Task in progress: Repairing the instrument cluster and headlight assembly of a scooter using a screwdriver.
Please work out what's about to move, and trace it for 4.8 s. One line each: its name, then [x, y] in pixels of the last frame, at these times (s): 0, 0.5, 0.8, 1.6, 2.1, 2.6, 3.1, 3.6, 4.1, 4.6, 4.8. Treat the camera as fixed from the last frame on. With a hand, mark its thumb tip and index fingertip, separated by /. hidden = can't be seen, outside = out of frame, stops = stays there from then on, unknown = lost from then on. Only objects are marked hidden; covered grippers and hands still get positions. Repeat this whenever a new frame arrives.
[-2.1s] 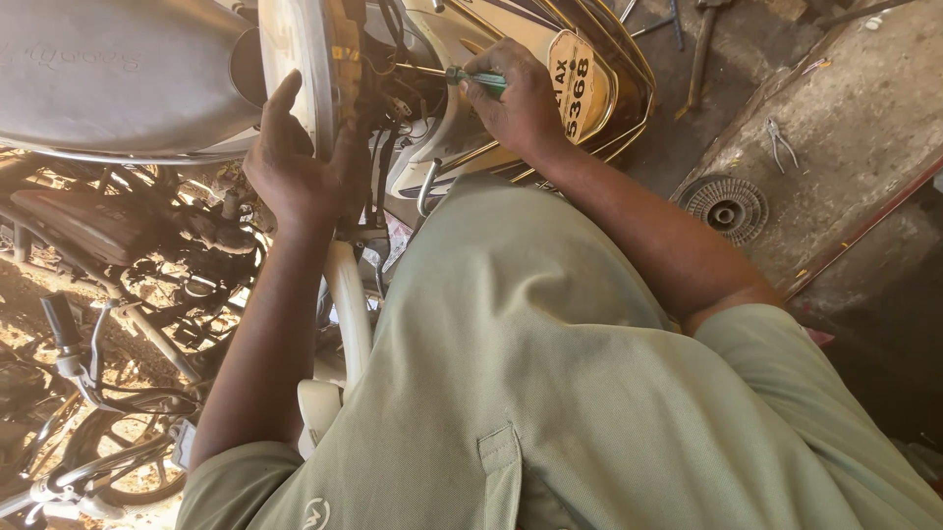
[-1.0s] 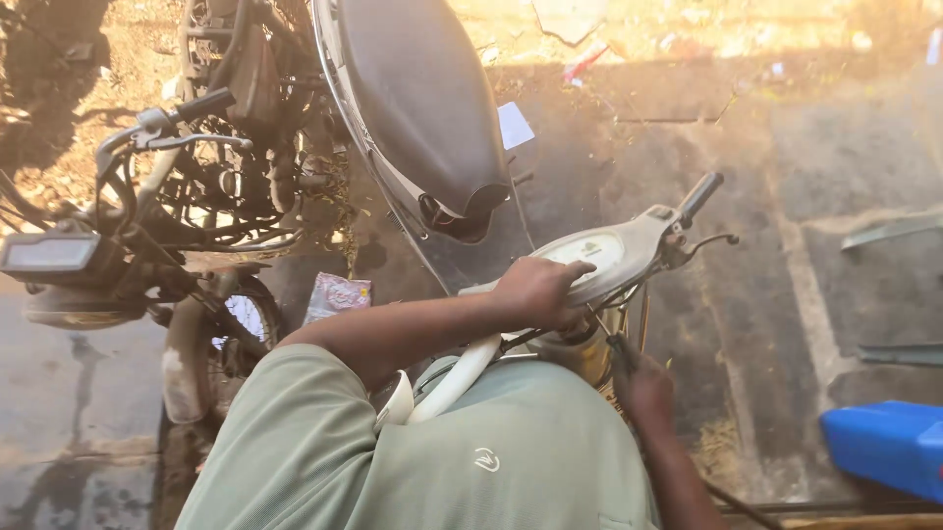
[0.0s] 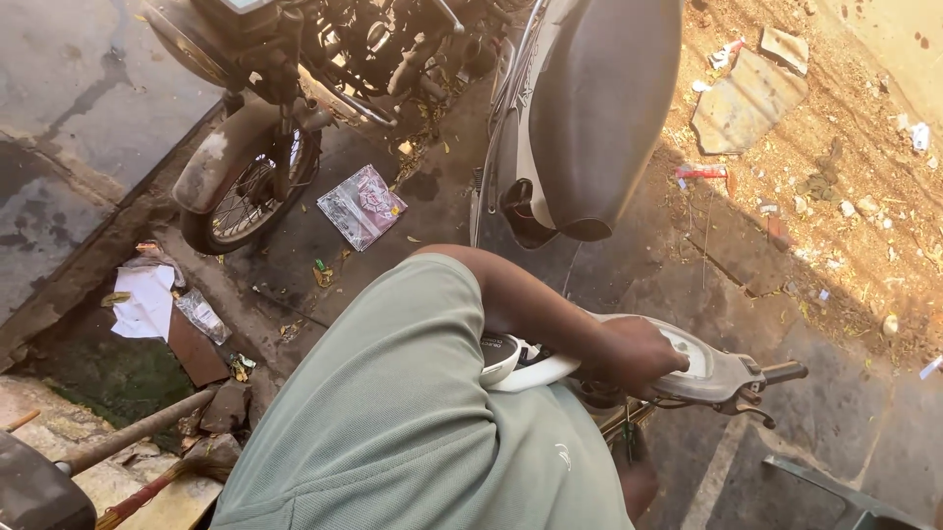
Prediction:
silver instrument cluster housing: [681, 362] [684, 362] [686, 363] [683, 366] [686, 364] [687, 364] [689, 364] [685, 363] [687, 362] [659, 358] [659, 358]
left hand: [648, 394]/[672, 374] [650, 393]/[675, 373] [654, 396]/[676, 374] [653, 398]/[674, 375] [649, 394]/[678, 373] [648, 395]/[676, 372] [647, 394]/[675, 372] [647, 396]/[678, 373] [654, 394]/[678, 369] [717, 167]/[691, 149] outside
right hand: [621, 435]/[625, 427] [622, 438]/[632, 427] [630, 434]/[633, 429] [628, 430]/[616, 417] [632, 433]/[617, 421] [622, 433]/[618, 427] [627, 427]/[618, 418] [637, 429]/[625, 425] [632, 423]/[617, 422] [614, 413]/[615, 406] [612, 404]/[614, 396]

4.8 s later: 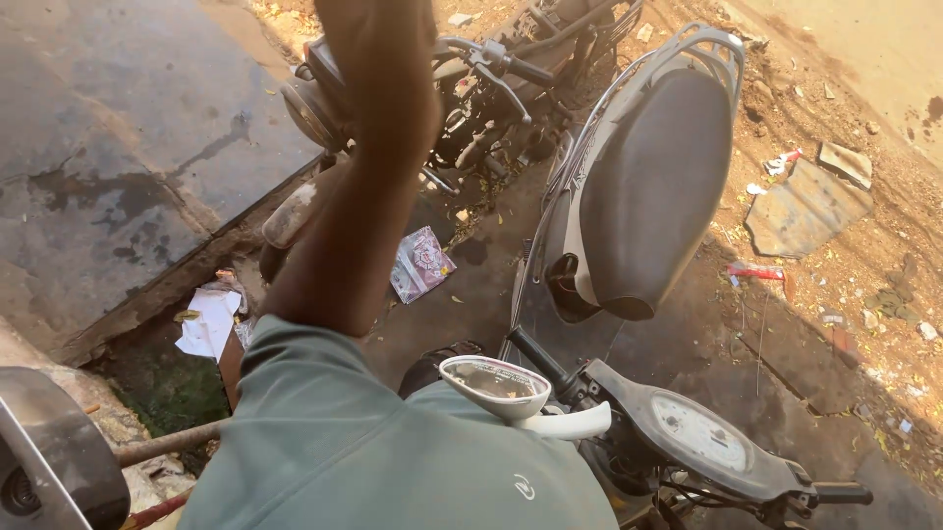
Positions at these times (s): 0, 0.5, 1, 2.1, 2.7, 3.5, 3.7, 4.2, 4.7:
green-handled screwdriver: [664, 506] [665, 504] [671, 508] [647, 519] [655, 506] [657, 511] stops
silver instrument cluster housing: [695, 434] [695, 434] [695, 434] [695, 434] [687, 416] [673, 406] [677, 410] [668, 395] [667, 393]
left hand: [490, 31]/[455, 60] [483, 74]/[418, 121] [419, 85]/[376, 138] [615, 366]/[585, 351] [650, 402]/[628, 380] [649, 413]/[649, 384] [634, 429]/[659, 391] [626, 405]/[651, 370] [622, 397]/[649, 367]
right hand: [647, 490]/[650, 482] [653, 504]/[657, 498] [662, 513]/[666, 502] [653, 518]/[650, 506] [666, 529]/[657, 520] outside outside stops

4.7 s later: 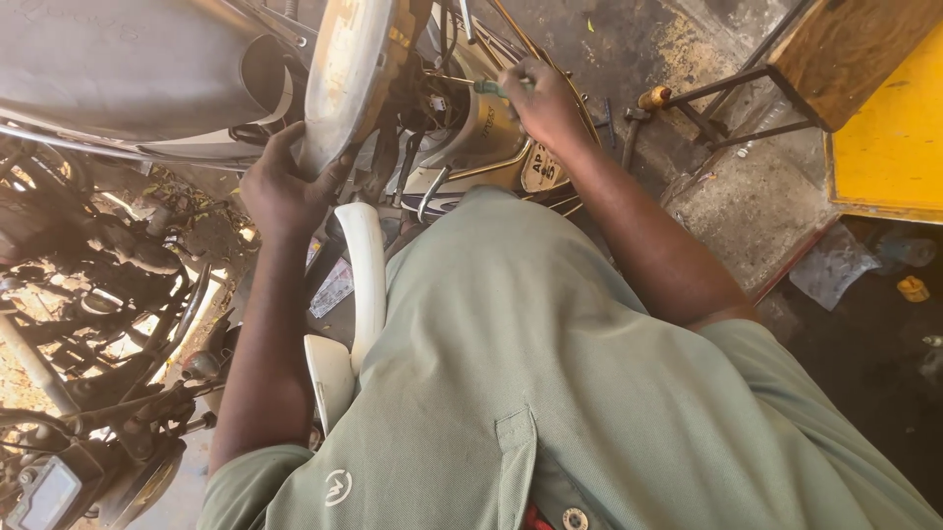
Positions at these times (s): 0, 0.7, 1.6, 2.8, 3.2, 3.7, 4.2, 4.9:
silver instrument cluster housing: [351, 56] [352, 59] [350, 61] [354, 64] [353, 68] [353, 75] [351, 57] [346, 56]
right hand: [503, 75]/[502, 80] [499, 93]/[499, 90] [498, 88]/[506, 85] [504, 86]/[503, 86] [476, 104]/[470, 79] [426, 73]/[447, 80] [425, 79]/[428, 71] [424, 88]/[426, 84]

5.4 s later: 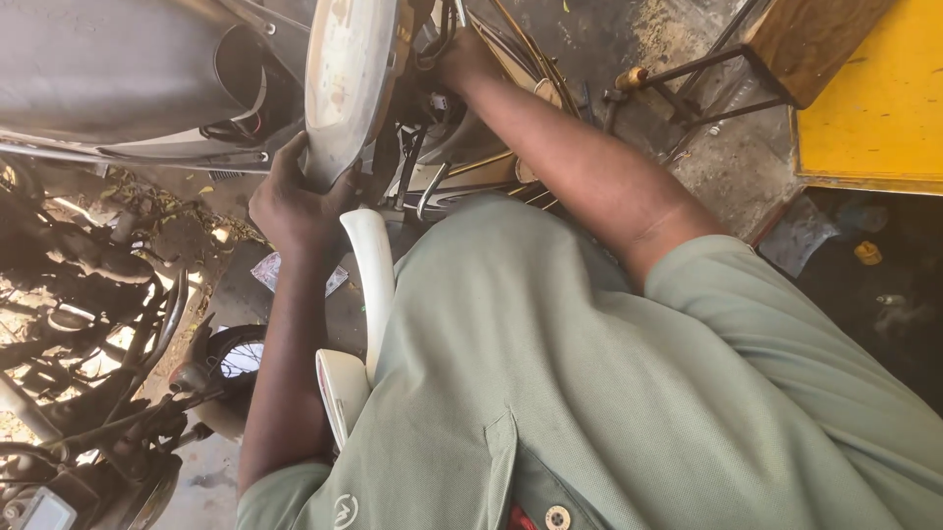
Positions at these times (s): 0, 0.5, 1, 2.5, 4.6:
green-handled screwdriver: hidden hidden hidden [487, 122] [577, 119]
silver instrument cluster housing: [349, 66] [351, 65] [351, 63] [347, 67] [302, 114]
left hand: [363, 170]/[304, 137] [359, 166]/[305, 133] [362, 166]/[305, 132] [360, 100]/[310, 76] [316, 142]/[269, 112]
right hand: [424, 56]/[428, 54] [425, 73]/[437, 70] [427, 63]/[430, 66] [472, 135]/[469, 112] [575, 121]/[561, 118]

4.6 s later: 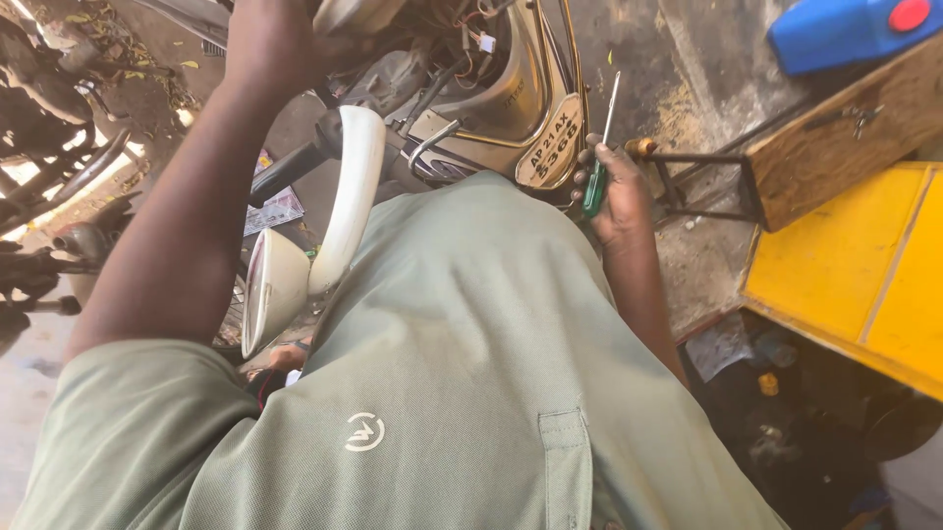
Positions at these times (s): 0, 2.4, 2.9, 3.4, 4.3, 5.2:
green-handled screwdriver: [603, 147] [467, 45] [468, 46] [482, 52] [483, 49] [478, 8]
silver instrument cluster housing: [358, 15] hidden hidden hidden outside outside
left hand: [360, 48]/outside outside unknown
right hand: [600, 147]/[588, 141] [475, 64]/[466, 38] [476, 63]/[468, 39] [494, 39]/[479, 48] [488, 31]/[456, 37] [474, 46]/outside

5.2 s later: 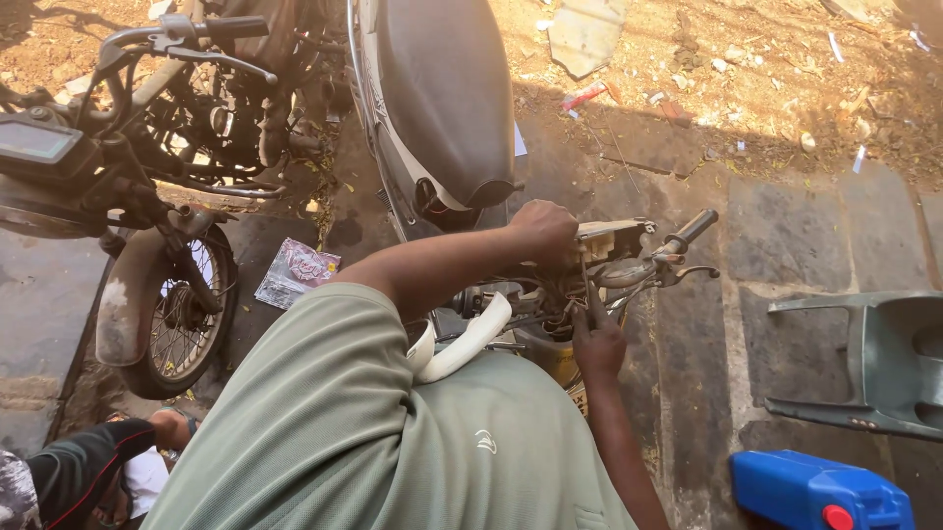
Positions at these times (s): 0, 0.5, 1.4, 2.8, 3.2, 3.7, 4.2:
green-handled screwdriver: [591, 293] [590, 287] [586, 297] [579, 315] [574, 313] stops
right hand: [576, 309]/[589, 285] [578, 310]/[592, 284] [578, 314]/[581, 293] [591, 315]/[579, 299] [581, 321]/[574, 307] [578, 316]/[571, 301] [574, 315]/[567, 294]

